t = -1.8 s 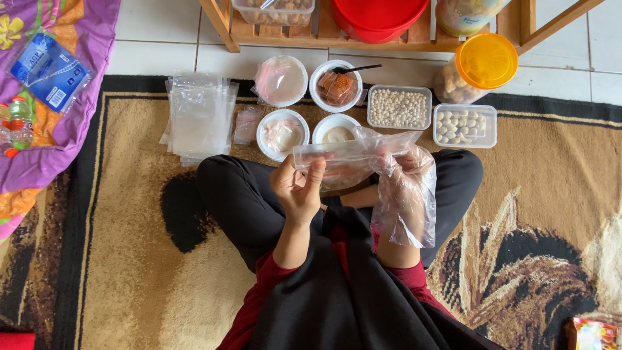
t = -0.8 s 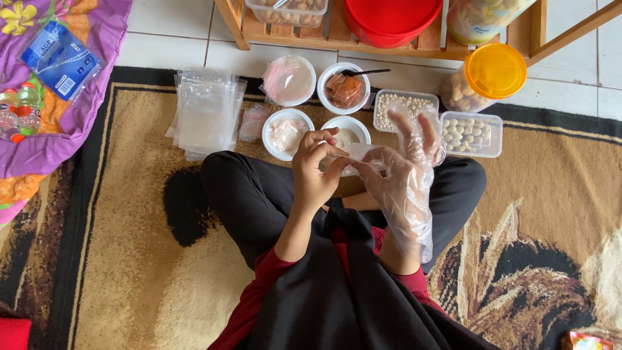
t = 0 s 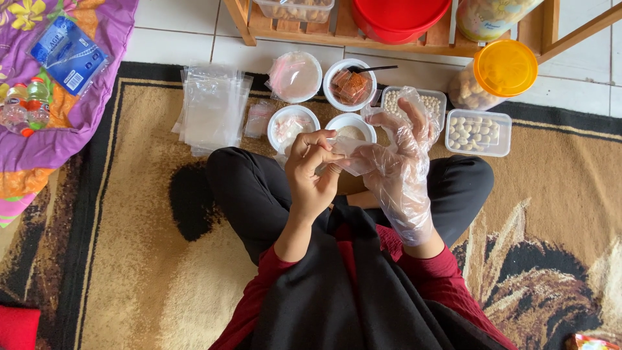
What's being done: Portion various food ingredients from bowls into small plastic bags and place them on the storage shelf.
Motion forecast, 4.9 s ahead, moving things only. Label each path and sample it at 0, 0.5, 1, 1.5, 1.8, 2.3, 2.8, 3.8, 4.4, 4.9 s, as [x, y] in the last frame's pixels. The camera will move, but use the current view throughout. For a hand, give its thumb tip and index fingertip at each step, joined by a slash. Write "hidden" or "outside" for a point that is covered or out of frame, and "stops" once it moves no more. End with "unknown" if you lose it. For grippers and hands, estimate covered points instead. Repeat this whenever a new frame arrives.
clear zip pouch filled with snacks: [348, 156] [342, 158] [339, 157] [342, 150] [343, 154] [340, 143] [349, 107] outside outside outside
left hand: [349, 153]/[342, 161] [331, 154]/[326, 159] [319, 145]/[313, 151] [341, 146]/[338, 155] [338, 143]/[334, 148] [322, 121]/[316, 125] [376, 124]/[329, 107] outside outside outside
right hand: [344, 156]/[363, 158] [356, 152]/[369, 160] [366, 151]/[376, 156] [333, 151]/[352, 149] [351, 139]/[364, 144] [389, 115]/[396, 109] [381, 106]/[385, 108] unknown

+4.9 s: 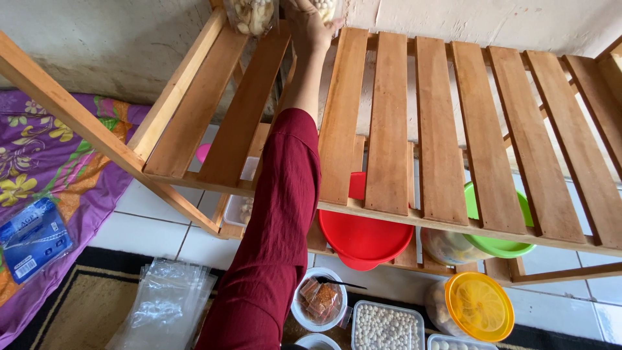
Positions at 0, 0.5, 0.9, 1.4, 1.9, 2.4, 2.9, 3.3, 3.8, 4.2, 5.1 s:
clear zip pouch filled with snacks: [323, 9] [294, 50] hidden hidden hidden hidden hidden hidden hidden hidden hidden
small clear zip bag: hidden hidden hidden hidden hidden [245, 348] outside outside outside outside outside
left hand: [343, 19]/outside [313, 76]/[265, 32] [217, 267]/[201, 230] outside/[207, 338] [233, 337]/[230, 322] [234, 332]/[231, 320] [243, 344]/[243, 338] outside/[251, 343] outside/[251, 347] outside/[251, 344] outside

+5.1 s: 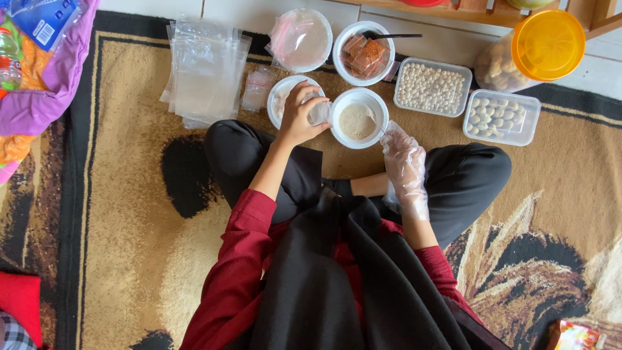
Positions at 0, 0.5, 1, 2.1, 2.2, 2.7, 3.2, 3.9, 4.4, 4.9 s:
small clear zip bag: [319, 113] [325, 117] [339, 119] [349, 123] [348, 123] [345, 126] [340, 126] stops
clear plastic spoon: [379, 136] [358, 123] [365, 121] [363, 122] [363, 122] [358, 124] [347, 124] stops
left hand: [332, 125]/[327, 101] [338, 131]/[334, 106] [352, 130]/[351, 110] [361, 129]/[360, 107] [362, 130]/[359, 108] [360, 136]/[356, 109] [354, 136]/[352, 112] stops
right hand: [385, 137]/[386, 137] [381, 139]/[377, 136] [389, 138]/[393, 144] [370, 122]/[368, 125] [377, 115]/[373, 119] [373, 120]/[370, 118] [357, 125]/[353, 128] [356, 122]/[355, 125] [355, 123]/[354, 125] [367, 120]/[369, 120]

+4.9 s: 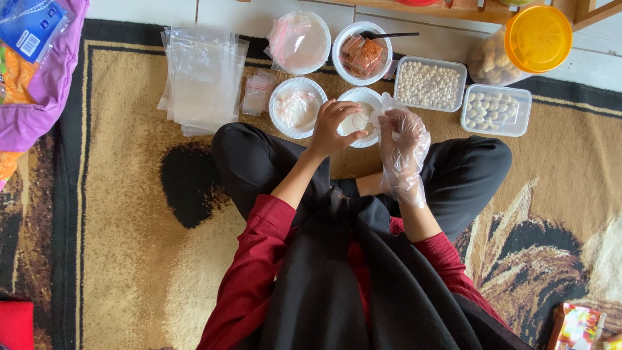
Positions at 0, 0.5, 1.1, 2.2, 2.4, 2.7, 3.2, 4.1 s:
small clear zip bag: [350, 124] [351, 125] [344, 120] [330, 124] [331, 125] [331, 125] [330, 123] [344, 119]
clear plastic spoon: [368, 120] [367, 119] [376, 114] [384, 121] [383, 121] [379, 119] [368, 121] [389, 121]
left hand: [366, 134]/[363, 110] [367, 135]/[363, 111] [361, 126]/[354, 105] [347, 126]/[336, 107] [347, 128]/[337, 109] [348, 128]/[338, 109] [347, 126]/[337, 107] [362, 128]/[352, 107]
right hand: [383, 117]/[386, 116] [371, 117]/[376, 116] [409, 113]/[412, 115] [399, 136]/[405, 138] [397, 134]/[400, 138] [392, 131]/[394, 136] [383, 134]/[384, 139] [413, 133]/[411, 135]

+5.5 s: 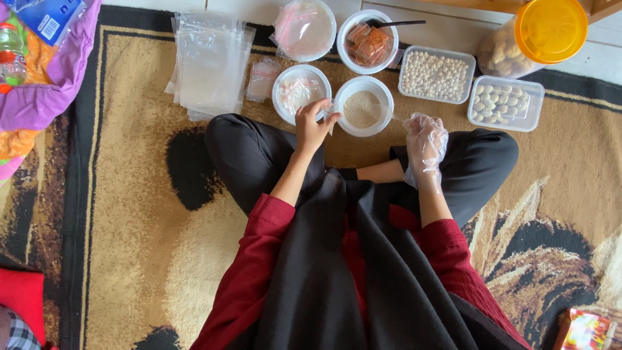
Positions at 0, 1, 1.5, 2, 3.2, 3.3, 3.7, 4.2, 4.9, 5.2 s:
small clear zip bag: [326, 112] [330, 114] [329, 114] [333, 111] [356, 103] [355, 101] [338, 97] [334, 94] [331, 90] [330, 90]
clear plastic spoon: [391, 117] [379, 115] [371, 123] [372, 115] [373, 105] [372, 101] [385, 109] [374, 118] [356, 118] [360, 112]
left hand: [342, 113]/[330, 98] [346, 115]/[333, 100] [347, 115]/[334, 101] [350, 114]/[337, 96] [371, 109]/[358, 90] [368, 108]/[356, 89] [357, 98]/[340, 77] [353, 96]/[333, 77] [348, 93]/[325, 76] [347, 93]/[325, 78]
right hand: [409, 119]/[413, 124] [402, 118]/[404, 121] [387, 128]/[387, 133] [392, 125]/[388, 128] [377, 109]/[380, 114] [382, 108]/[387, 116] [409, 125]/[409, 123] [393, 129]/[393, 126] [349, 135]/[354, 133] [354, 129]/[358, 128]

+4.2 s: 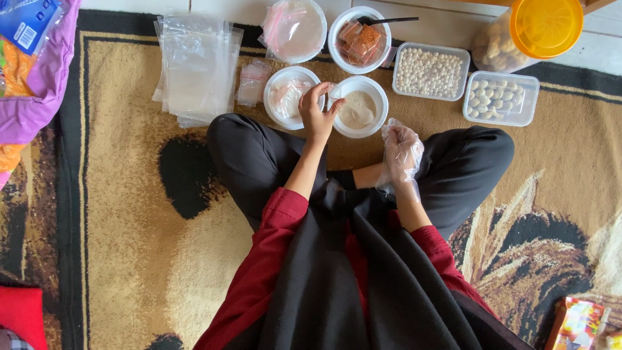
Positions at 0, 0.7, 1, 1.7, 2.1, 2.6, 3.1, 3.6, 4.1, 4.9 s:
small clear zip bag: [328, 98] [324, 94] [323, 95] [321, 95] [321, 96] [321, 95] [321, 96] [321, 96] [322, 97] [343, 110]
clear plastic spoon: [369, 121] [351, 121] [355, 115] [342, 122] [343, 120] [344, 117] [351, 116] [347, 114] [340, 114] [375, 116]
left hand: [348, 99]/[327, 81] [343, 97]/[319, 81] [341, 97]/[318, 82] [341, 98]/[317, 81] [340, 98]/[316, 81] [340, 97]/[318, 82] [340, 97]/[318, 83] [339, 97]/[318, 84] [340, 97]/[320, 85] [359, 117]/[348, 95]
right hand: [389, 131]/[389, 128] [345, 139]/[350, 137] [350, 133]/[354, 132] [343, 134]/[346, 135] [336, 133]/[337, 136] [340, 133]/[341, 138] [347, 126]/[344, 130] [334, 130]/[336, 138] [339, 130]/[340, 134] [385, 138]/[387, 141]

